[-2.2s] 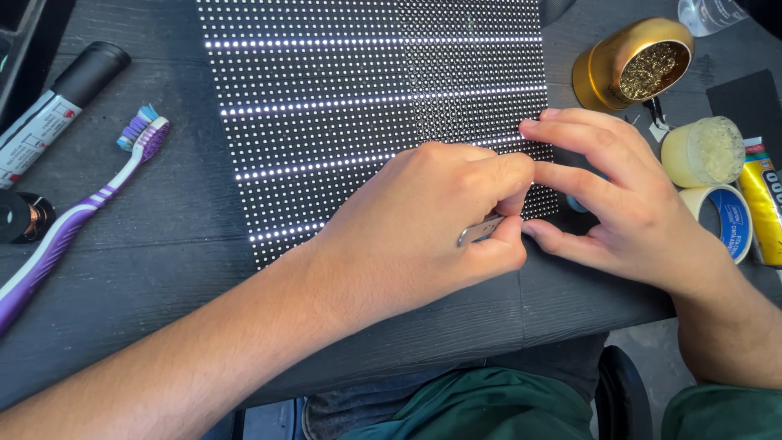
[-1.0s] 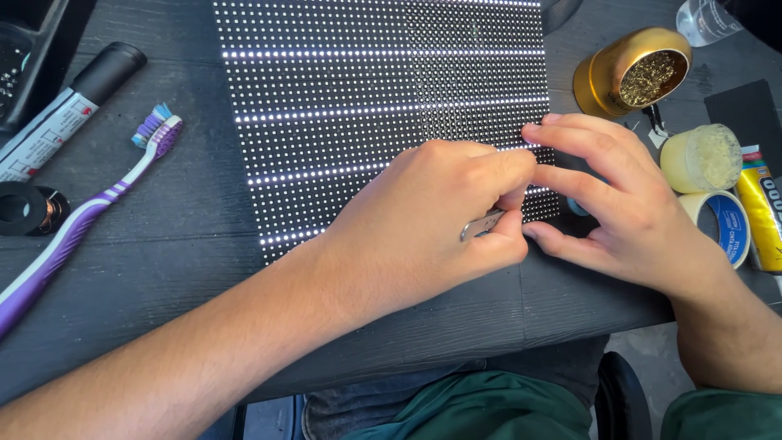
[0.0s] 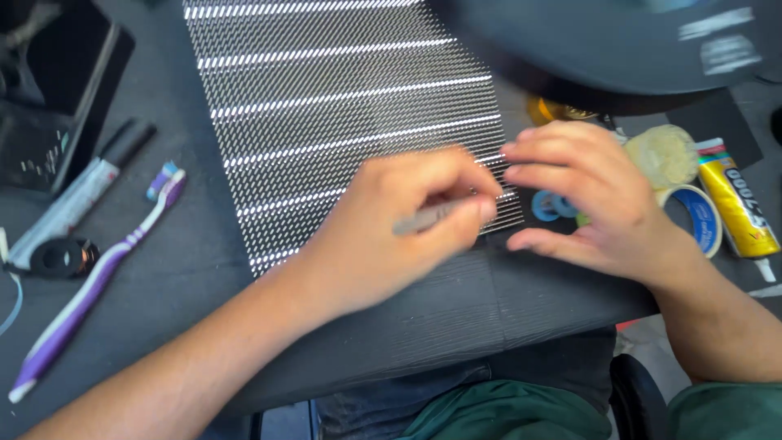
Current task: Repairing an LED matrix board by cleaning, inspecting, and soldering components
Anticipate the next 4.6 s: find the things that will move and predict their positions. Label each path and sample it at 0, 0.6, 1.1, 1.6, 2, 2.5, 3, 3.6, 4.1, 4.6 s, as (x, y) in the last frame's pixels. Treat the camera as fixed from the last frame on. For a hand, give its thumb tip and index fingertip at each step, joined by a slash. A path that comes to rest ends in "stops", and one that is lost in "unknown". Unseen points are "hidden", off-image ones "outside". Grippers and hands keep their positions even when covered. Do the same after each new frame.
metal tweezers: (437, 214) (471, 231) (462, 233) (536, 314) (549, 338) (570, 328) (563, 327) (563, 327) (568, 333) (560, 323)
jar of yellowish flux paste: (661, 156) (661, 156) (658, 225) (538, 288) (541, 294) (545, 303) stops
left hand: (489, 210)/(492, 207) (507, 226)/(502, 205) (508, 228)/(503, 211) (561, 326)/(575, 292) (565, 325)/(583, 302) (593, 305)/(591, 293) (585, 304)/(587, 289) (591, 317)/(590, 288) (595, 327)/(599, 296) (585, 320)/(591, 295)
right hand: (509, 244)/(508, 178) (655, 153)/(734, 91) (653, 260)/(716, 171) (534, 352)/(583, 242) (538, 363)/(585, 245) (545, 373)/(578, 252) stops

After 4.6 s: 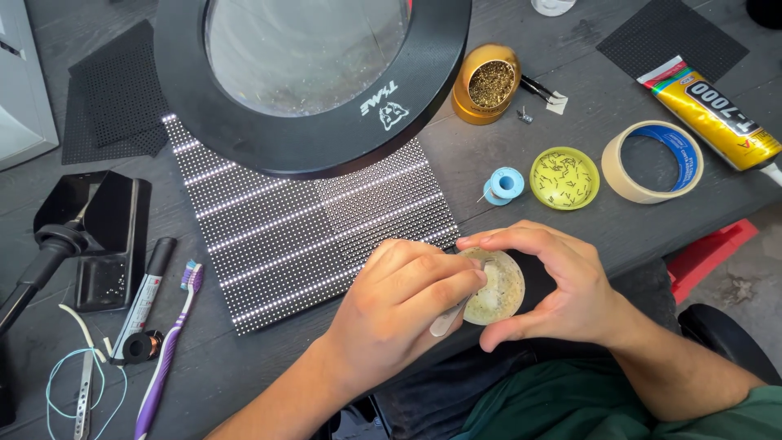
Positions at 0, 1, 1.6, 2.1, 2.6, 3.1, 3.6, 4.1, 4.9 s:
metal tweezers: (452, 313) (376, 258) (348, 213) (364, 221) (364, 222) (365, 223) (366, 221) (354, 216) (367, 225)
jar of yellowish flux paste: (490, 286) (523, 261) (590, 115) stops
left hand: (472, 305)/(477, 282) (399, 256)/(409, 244) (371, 217)/(380, 220) (380, 237)/(385, 239) (375, 241)/(379, 237) (375, 242)/(378, 240) (375, 243)/(377, 240) (369, 238)/(370, 236) (376, 246)/(378, 243)
right hand: (484, 353)/(486, 244) (513, 315)/(540, 210) (578, 136)/(598, 74) (447, 267)/(432, 247) (429, 259)/(414, 244) (427, 257)/(407, 249) (434, 264)/(410, 257) (426, 259)/(409, 248) (426, 264)/(423, 252)

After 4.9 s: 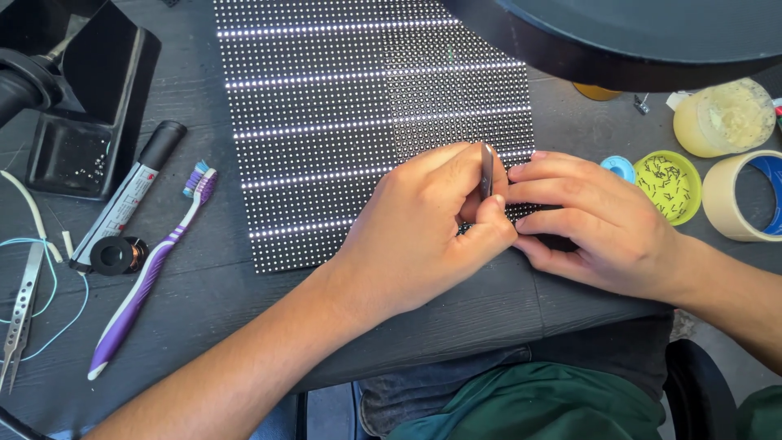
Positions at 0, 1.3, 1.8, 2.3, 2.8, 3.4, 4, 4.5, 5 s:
metal tweezers: (486, 175) (552, 285) (565, 295) (567, 295) (568, 296) (502, 211) (475, 159) (483, 169) (487, 168)
jar of yellowish flux paste: (723, 117) (595, 237) (599, 258) (600, 260) (602, 261) outside (753, 106) (765, 104) (765, 104)
left hand: (494, 205)/(493, 203) (575, 277)/(595, 249) (591, 272)/(596, 253) (595, 281)/(599, 253) (597, 282)/(603, 251) (530, 213)/(555, 192) (483, 181)/(497, 188) (486, 197)/(499, 199) (486, 204)/(491, 202)
right hand: (513, 241)/(520, 226) (565, 294)/(662, 192) (564, 320)/(656, 214) (564, 321)/(656, 220) (563, 322)/(655, 222) (711, 212)/outside (734, 125)/outside (534, 259)/(525, 223) (510, 263)/(499, 233)

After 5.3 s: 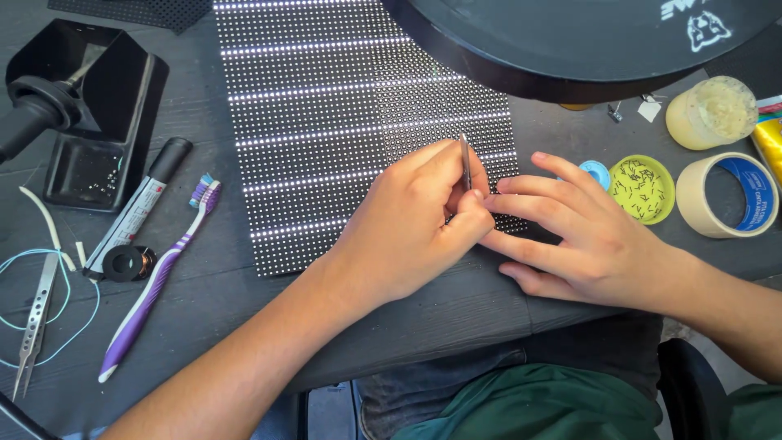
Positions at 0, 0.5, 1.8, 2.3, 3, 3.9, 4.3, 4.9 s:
metal tweezers: (466, 167) (451, 153) (460, 164) (458, 164) (450, 147) (377, 104) (358, 105) (358, 105)
left hand: (475, 199)/(477, 200) (461, 184)/(470, 184) (473, 199)/(477, 198) (469, 197)/(474, 198) (478, 159)/(481, 159) (404, 136)/(393, 122) (564, 372)/(582, 342) (497, 398)/(491, 379)
right hand: (502, 264)/(483, 236) (508, 275)/(499, 232) (508, 285)/(505, 241) (509, 294)/(504, 249) (563, 176)/(584, 148) (558, 194)/(577, 153) unknown

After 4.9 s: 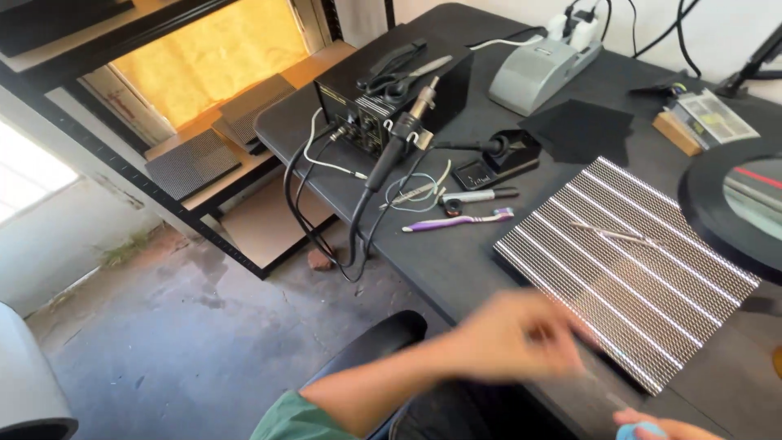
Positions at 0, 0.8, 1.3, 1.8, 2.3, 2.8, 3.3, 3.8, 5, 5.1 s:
blue solder wire spool: hidden (684, 411) (645, 394) (641, 407) (654, 412) (685, 425) (685, 425) (685, 425) (674, 425) (662, 430)
black-handled soldering iron: (467, 145) (440, 192) (503, 305) (495, 311) (492, 308) (547, 321) (629, 353) (602, 361) (525, 308) (520, 308)
gold tip cleaner with brass wool: outside outside outside outside outside outside outside (779, 373) outside outside
left hand: (572, 358)/(579, 346) (458, 179)/(467, 170) (527, 268)/(525, 267) (530, 276)/(526, 271) (523, 275)/(525, 269) (596, 316)/(602, 300) (727, 367)/(748, 355) (722, 385)/(740, 378) (559, 284)/(560, 280) (560, 286)/(560, 280)

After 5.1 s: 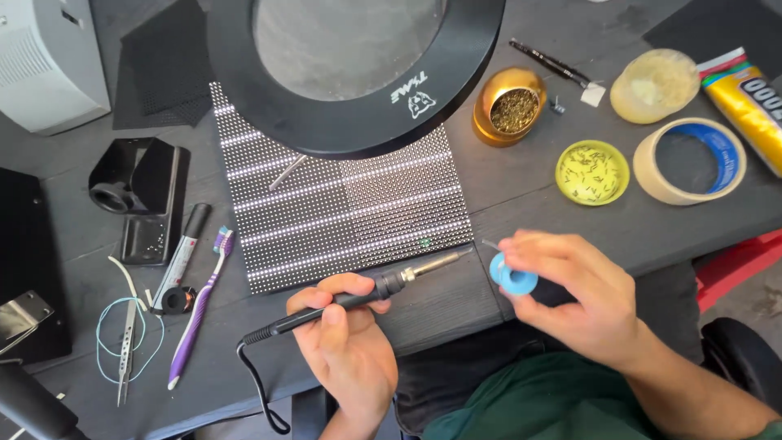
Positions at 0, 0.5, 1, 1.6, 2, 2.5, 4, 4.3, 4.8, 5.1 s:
metal tweezers: (291, 170) (291, 170) (291, 170) (291, 170) (291, 170) (291, 170) (291, 170) (278, 188) (399, 286) (447, 245)
blue solder wire spool: (513, 274) (511, 289) (512, 291) (512, 291) (512, 290) (512, 289) hidden (489, 226) hidden hidden
black-handled soldering iron: (348, 301) (358, 297) (363, 296) (364, 298) (364, 298) (364, 297) (158, 386) (117, 414) (114, 366) (244, 407)
left hand: (331, 311)/(326, 302) (328, 303)/(323, 301) (334, 300)/(325, 295) (336, 300)/(328, 298) (337, 300)/(330, 300) (338, 300)/(330, 299) (126, 410)/(128, 405) (93, 436)/(100, 427) (37, 415)/(61, 348) outside
right hand: (505, 275)/(512, 255) (501, 291)/(510, 272) (502, 297)/(512, 276) (505, 301)/(511, 277) (506, 301)/(511, 278) (507, 299)/(513, 275) (375, 232)/(341, 216) (300, 180)/(303, 180) (415, 289)/(407, 271) (441, 259)/(428, 249)

